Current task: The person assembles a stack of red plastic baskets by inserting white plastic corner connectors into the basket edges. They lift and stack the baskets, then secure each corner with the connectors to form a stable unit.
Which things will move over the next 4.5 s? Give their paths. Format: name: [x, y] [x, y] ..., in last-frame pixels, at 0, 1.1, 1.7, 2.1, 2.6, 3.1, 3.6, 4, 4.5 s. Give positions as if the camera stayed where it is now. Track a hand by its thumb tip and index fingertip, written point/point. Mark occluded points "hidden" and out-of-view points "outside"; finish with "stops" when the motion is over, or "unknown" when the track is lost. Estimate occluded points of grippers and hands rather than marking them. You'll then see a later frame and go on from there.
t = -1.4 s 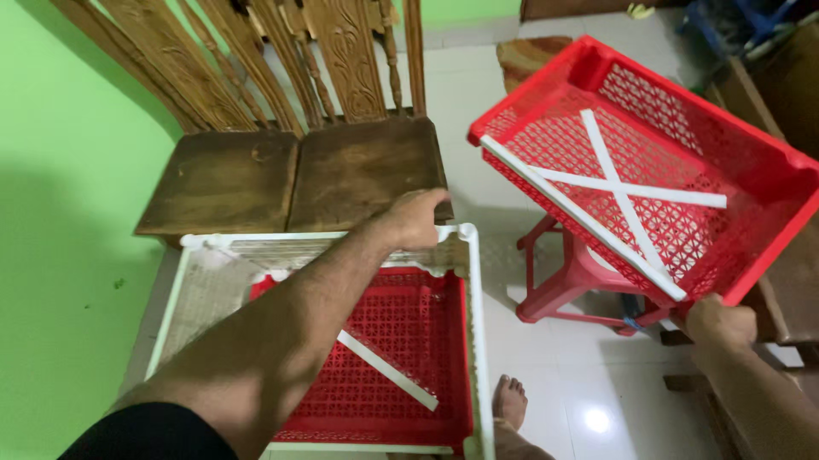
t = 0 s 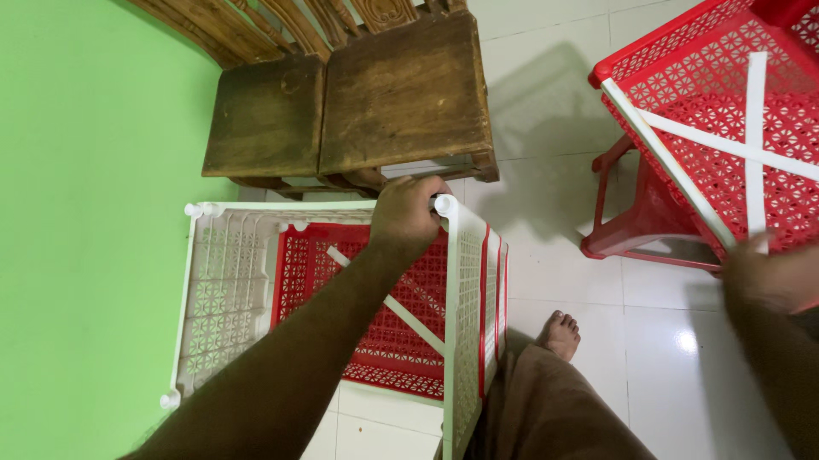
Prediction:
red plastic basket holding crossed white strips: [749, 147] [562, 186] stops
white lattice side panel: [466, 319] [499, 310] [475, 309] [489, 297] [496, 298] [503, 299] [489, 302] [456, 315] [459, 315]
wide white lattice panel: [320, 215] [297, 243] [297, 243] [297, 243] [297, 243] [297, 243] [297, 243] [296, 224] [302, 216]
left hand: [445, 206]/[444, 196] [486, 226]/[482, 248] [474, 226]/[474, 243] [477, 224]/[474, 239] [485, 224]/[480, 239] [487, 221]/[482, 234] [485, 224]/[478, 233] [418, 220]/[400, 211] [417, 179]/[415, 160]
right hand: [758, 247]/[775, 243] [453, 201]/[451, 214] [433, 178]/[428, 214] [470, 225]/[475, 222] [462, 232]/[459, 230] [487, 208]/[483, 208] [459, 217]/[453, 209] [469, 212]/[464, 207] [472, 207]/[479, 204]

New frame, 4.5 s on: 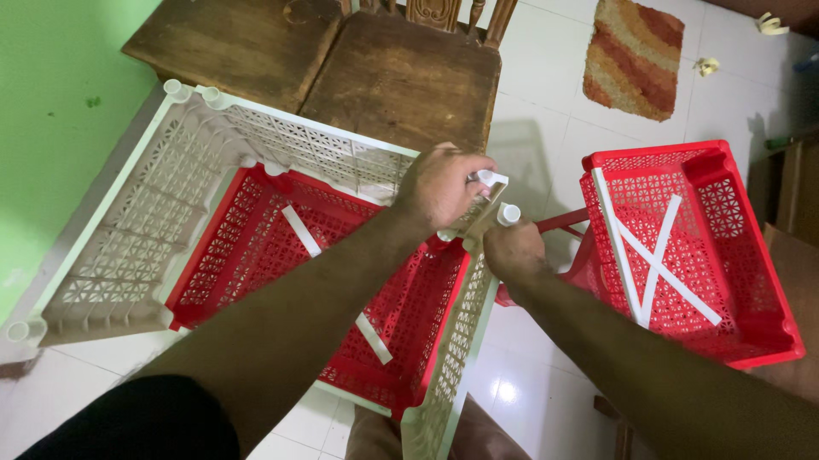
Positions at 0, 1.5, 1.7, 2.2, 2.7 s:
white lattice side panel: [461, 332] [487, 306] [487, 310] [484, 315] [495, 309]
wide white lattice panel: [339, 160] [322, 184] [322, 184] [330, 181] [338, 176]
left hand: [485, 188]/[492, 168] [455, 249]/[445, 259] [455, 248]/[446, 259] [449, 247]/[439, 260] [445, 243]/[445, 256]
right hand: [496, 235]/[496, 235] [489, 246]/[466, 246] [484, 242]/[479, 244] [469, 241]/[477, 240] [487, 226]/[492, 227]

